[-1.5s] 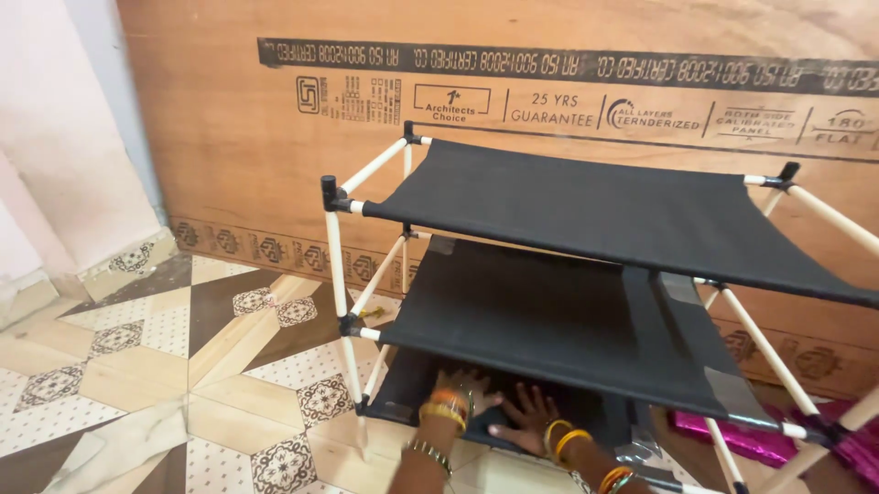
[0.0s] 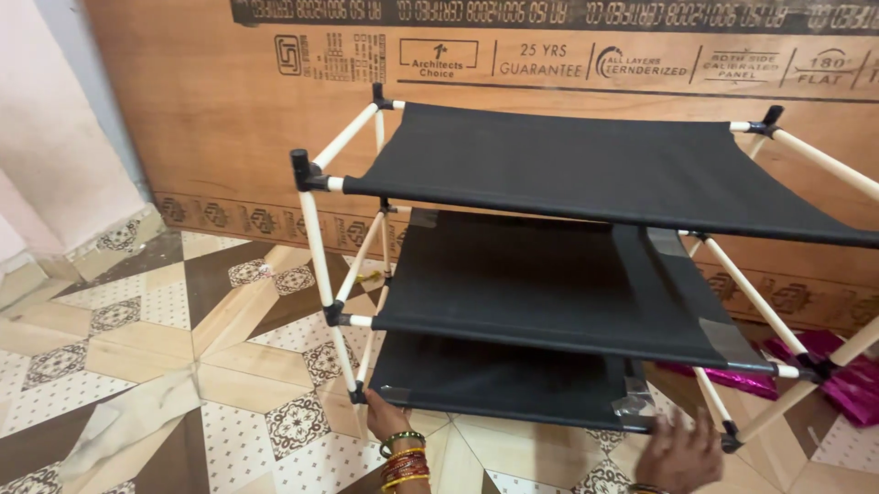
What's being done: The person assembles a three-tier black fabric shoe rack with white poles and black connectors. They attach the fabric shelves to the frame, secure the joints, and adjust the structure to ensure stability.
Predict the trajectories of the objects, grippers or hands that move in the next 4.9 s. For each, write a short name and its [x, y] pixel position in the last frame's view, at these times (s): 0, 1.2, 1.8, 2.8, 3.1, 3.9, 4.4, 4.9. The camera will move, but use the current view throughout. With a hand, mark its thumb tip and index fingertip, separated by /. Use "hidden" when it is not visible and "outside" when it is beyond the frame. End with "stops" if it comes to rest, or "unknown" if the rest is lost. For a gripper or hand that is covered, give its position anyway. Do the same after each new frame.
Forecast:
three-tier black fabric shoe rack: [536, 268] [527, 270] [511, 279] [506, 277] [506, 277] [505, 276] [507, 282] [517, 283]
left hand: [368, 390]/[384, 387] [388, 390]/[400, 400] [619, 437]/[624, 433] [604, 442]/[607, 439] [605, 442]/[610, 438] [605, 443]/[614, 443] [607, 442]/[613, 437] [619, 438]/[620, 436]
right hand: [662, 416]/[676, 412] [632, 406]/[655, 405] [654, 450]/[666, 434] [737, 463]/[685, 440] [736, 461]/[684, 438] [731, 459]/[675, 438] [709, 448]/[676, 433] [661, 437]/[676, 430]

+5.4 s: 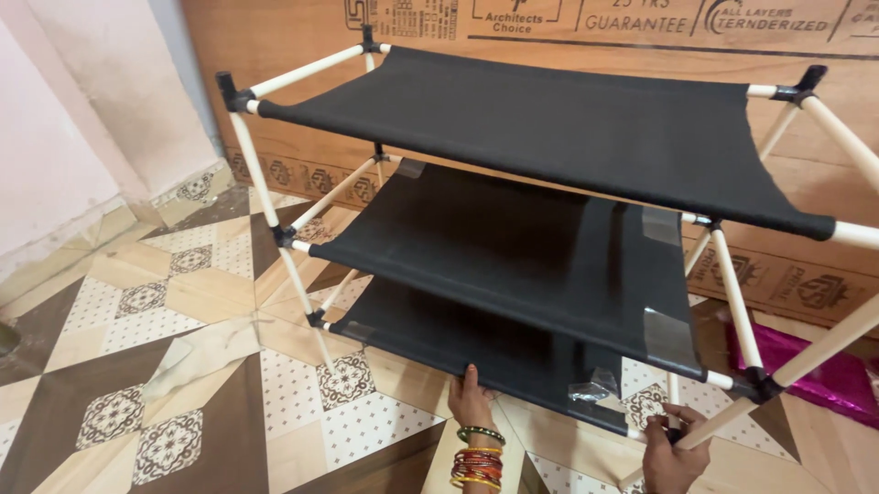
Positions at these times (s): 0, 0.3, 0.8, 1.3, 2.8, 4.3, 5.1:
three-tier black fabric shoe rack: [511, 244] [523, 247] [528, 245] [526, 245] [530, 248] [518, 237] [528, 252]
left hand: [469, 365]/[469, 360] [489, 372]/[491, 374] [425, 356]/[430, 362] [402, 350]/[418, 359] [353, 344]/[364, 344] [322, 240]/[302, 244] [323, 254]/[313, 258]
right hand: [654, 417]/[669, 412] [675, 417]/[692, 414] [675, 411]/[714, 433] [677, 419]/[713, 444] [653, 408]/[738, 463] [685, 308]/[706, 301] [775, 360]/[818, 368]

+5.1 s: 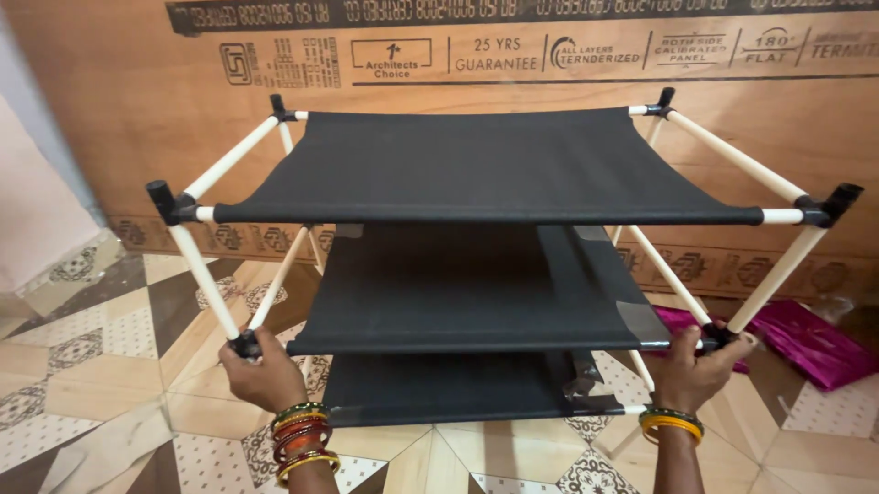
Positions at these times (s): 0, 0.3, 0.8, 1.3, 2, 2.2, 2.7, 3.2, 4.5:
left hand: [259, 327]/[248, 334] [250, 334]/[247, 340] [254, 338]/[211, 352] [316, 281]/[270, 283] [298, 265]/[276, 285] [322, 256]/[288, 268] [146, 294]/[186, 314] [254, 276]/[269, 291] [160, 238]/[218, 248]
right hand: [695, 324]/[727, 323] [698, 322]/[724, 319] [659, 328]/[705, 324] [524, 328]/[534, 327] [527, 315]/[535, 327] [523, 315]/[533, 324] [403, 351]/[419, 343] [291, 359]/[285, 334] [253, 346]/[243, 311]

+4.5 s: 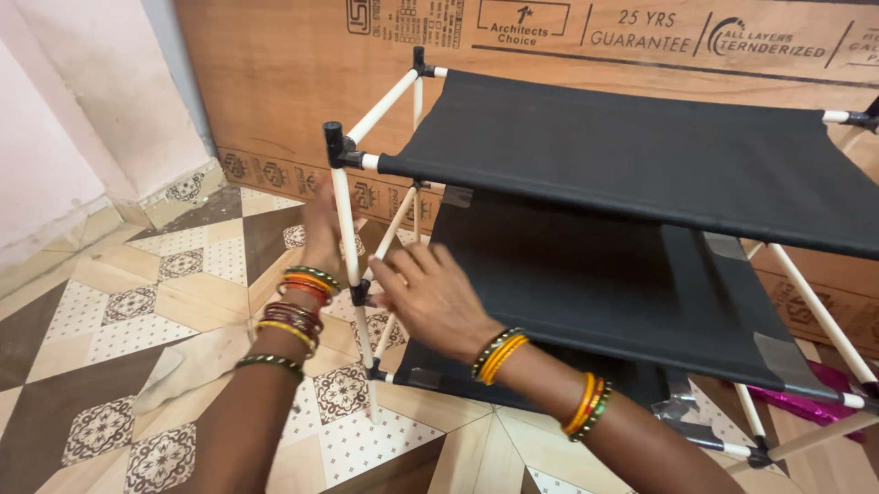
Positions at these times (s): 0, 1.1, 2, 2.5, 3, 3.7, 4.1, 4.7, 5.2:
three-tier black fabric shoe rack: [591, 263] [591, 263] [591, 266] [588, 269] [570, 265] [617, 271] [626, 273] [624, 273] [613, 266]
left hand: [309, 175]/[351, 195] [371, 133]/[369, 139] [369, 119]/[370, 139] [353, 209]/[352, 199] [369, 257]/[366, 263] [445, 303]/[445, 308] [451, 306]/[452, 315] [447, 304]/[441, 322] [440, 285]/[435, 304]
right hand: [384, 295]/[381, 260] [410, 173]/[418, 165] [575, 200]/[601, 187] [505, 323]/[494, 290] [389, 319]/[375, 291] [457, 340]/[446, 338] [448, 335]/[451, 336] [457, 336]/[471, 332] [449, 329]/[453, 307]

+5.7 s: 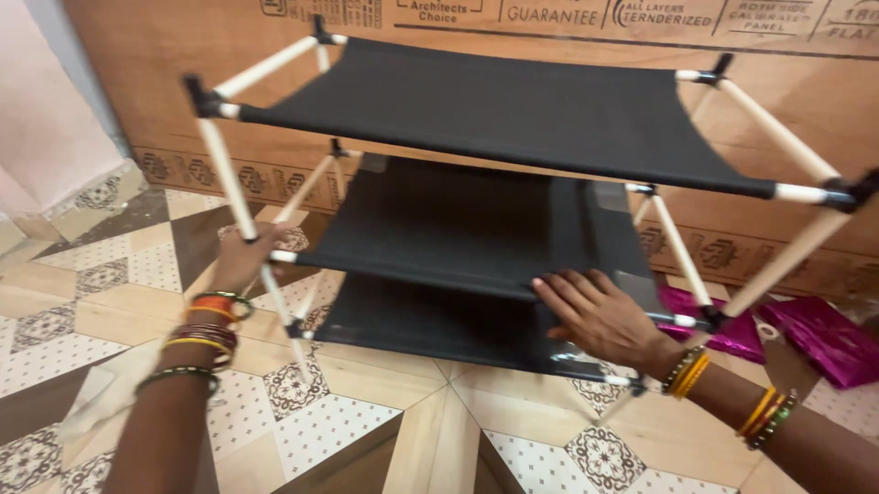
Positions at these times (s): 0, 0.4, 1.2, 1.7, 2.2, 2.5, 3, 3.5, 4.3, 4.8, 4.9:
three-tier black fabric shoe rack: [481, 222] [477, 227] [481, 229] [476, 229] [478, 232] [475, 235] [466, 238] [467, 241] [530, 225] [522, 231] [521, 231]
left hand: [279, 232]/[283, 235] [269, 228]/[195, 228] [656, 329]/[662, 315] [654, 330]/[656, 325] [659, 325]/[658, 318] [636, 340]/[638, 332] [696, 363]/[660, 349] [690, 365]/[653, 366] [784, 247]/[783, 206] [744, 207]/[754, 191] [742, 210]/[752, 196]
right hand: [548, 333]/[535, 280] [624, 330]/[615, 286] [695, 307]/[671, 298] [683, 296]/[679, 318] [678, 293]/[667, 307] [691, 356]/[670, 293] [646, 318]/[651, 308] [651, 323]/[657, 316] outside/[839, 164] [847, 186]/[800, 207] [841, 186]/[803, 210]

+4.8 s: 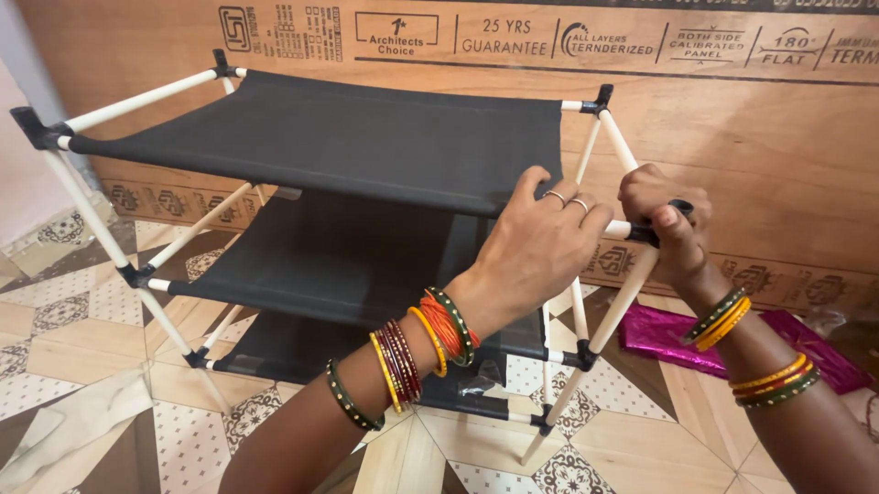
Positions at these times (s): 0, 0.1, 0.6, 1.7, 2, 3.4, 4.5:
three-tier black fabric shoe rack: [378, 254] [377, 254] [377, 254] [385, 255] [379, 253] [409, 249] [199, 284]
left hand: [589, 227]/[598, 211] [589, 229]/[597, 216] [599, 238]/[608, 204] [708, 260]/[649, 219] [537, 199]/[486, 156] [184, 117]/[217, 135] outside
right hand: [662, 206]/[649, 225] [658, 206]/[650, 228] [672, 208]/[642, 231] [653, 138]/[650, 165] [688, 183]/[684, 176] [607, 195]/[623, 184] [373, 237]/[352, 175]

